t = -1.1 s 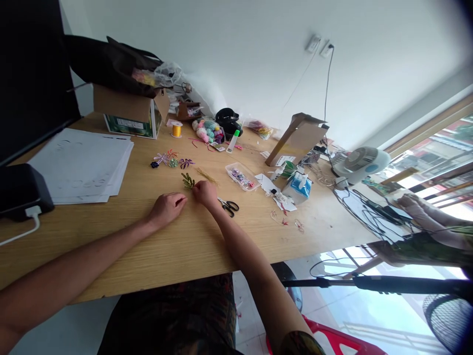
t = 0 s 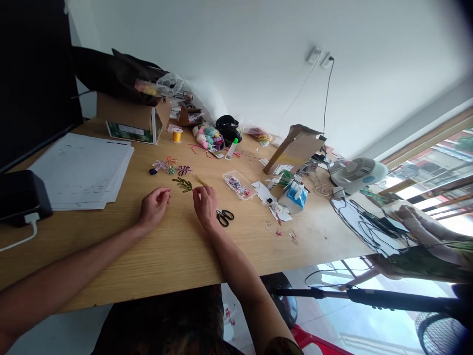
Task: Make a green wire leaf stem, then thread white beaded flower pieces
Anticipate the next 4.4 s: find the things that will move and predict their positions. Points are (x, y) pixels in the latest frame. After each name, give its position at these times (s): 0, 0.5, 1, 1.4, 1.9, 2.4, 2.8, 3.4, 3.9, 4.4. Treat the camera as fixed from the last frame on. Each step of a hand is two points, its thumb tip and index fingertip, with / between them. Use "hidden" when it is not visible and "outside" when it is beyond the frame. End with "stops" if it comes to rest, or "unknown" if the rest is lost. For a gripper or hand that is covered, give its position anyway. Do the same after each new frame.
green wire leaf stem: (183, 183) (180, 188) (175, 192) (176, 190) (175, 191) (175, 188) (172, 190) (181, 187) (181, 188) (176, 190)
left hand: (170, 192)/(171, 191) (175, 190)/(172, 188) (174, 191)/(171, 193) (174, 188)/(170, 185) (175, 186)/(168, 188) (178, 191)/(175, 193) (179, 193)/(175, 195) (184, 197)/(180, 194) (184, 197)/(180, 194) (176, 191)/(174, 192)
right hand: (195, 191)/(193, 192) (190, 194)/(188, 195) (186, 196)/(184, 199) (186, 197)/(185, 198) (184, 198)/(183, 200) (182, 197)/(182, 200) (180, 198)/(179, 200) (184, 194)/(182, 197) (179, 194)/(180, 202) (182, 198)/(181, 200)

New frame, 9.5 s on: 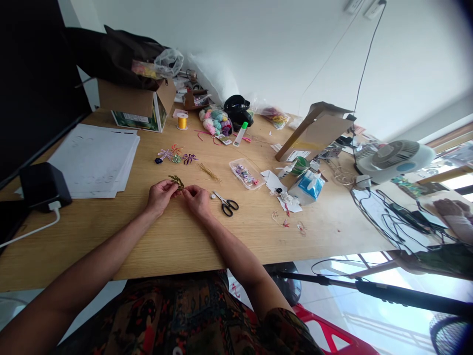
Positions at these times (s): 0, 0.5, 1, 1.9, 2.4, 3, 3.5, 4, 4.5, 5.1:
green wire leaf stem: (177, 182) (180, 180) (184, 178) (176, 179) (182, 181) (185, 180) stops
left hand: (181, 185)/(178, 186) (173, 178)/(176, 180) (183, 186)/(183, 184) (183, 185)/(183, 188) (188, 189)/(186, 189) (187, 188)/(184, 190) (189, 190)/(185, 190) (187, 190)/(185, 192) stops

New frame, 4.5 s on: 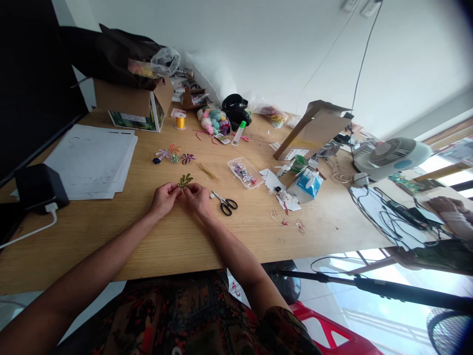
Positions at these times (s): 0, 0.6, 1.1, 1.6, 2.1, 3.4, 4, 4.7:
right hand: (184, 188)/(182, 189) (186, 185)/(186, 190) (188, 182)/(188, 180) (188, 182)/(187, 182) (186, 185)/(185, 186) (183, 186)/(182, 188) (187, 185)/(185, 185) (184, 187)/(181, 189)

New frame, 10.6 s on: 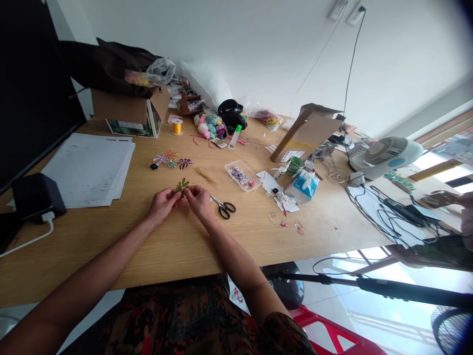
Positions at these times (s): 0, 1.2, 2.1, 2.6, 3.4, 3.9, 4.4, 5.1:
left hand: (185, 192)/(183, 196) (186, 196)/(182, 196) (179, 192)/(177, 193) (173, 191)/(173, 194) (170, 194)/(169, 199) (172, 189)/(172, 193) (180, 191)/(178, 191) (183, 194)/(178, 193)
right hand: (184, 188)/(184, 193) (188, 187)/(189, 191) (190, 181)/(188, 182) (187, 190)/(184, 188) (194, 191)/(189, 188) (186, 187)/(187, 185) (186, 188)/(185, 189) (184, 191)/(182, 191)

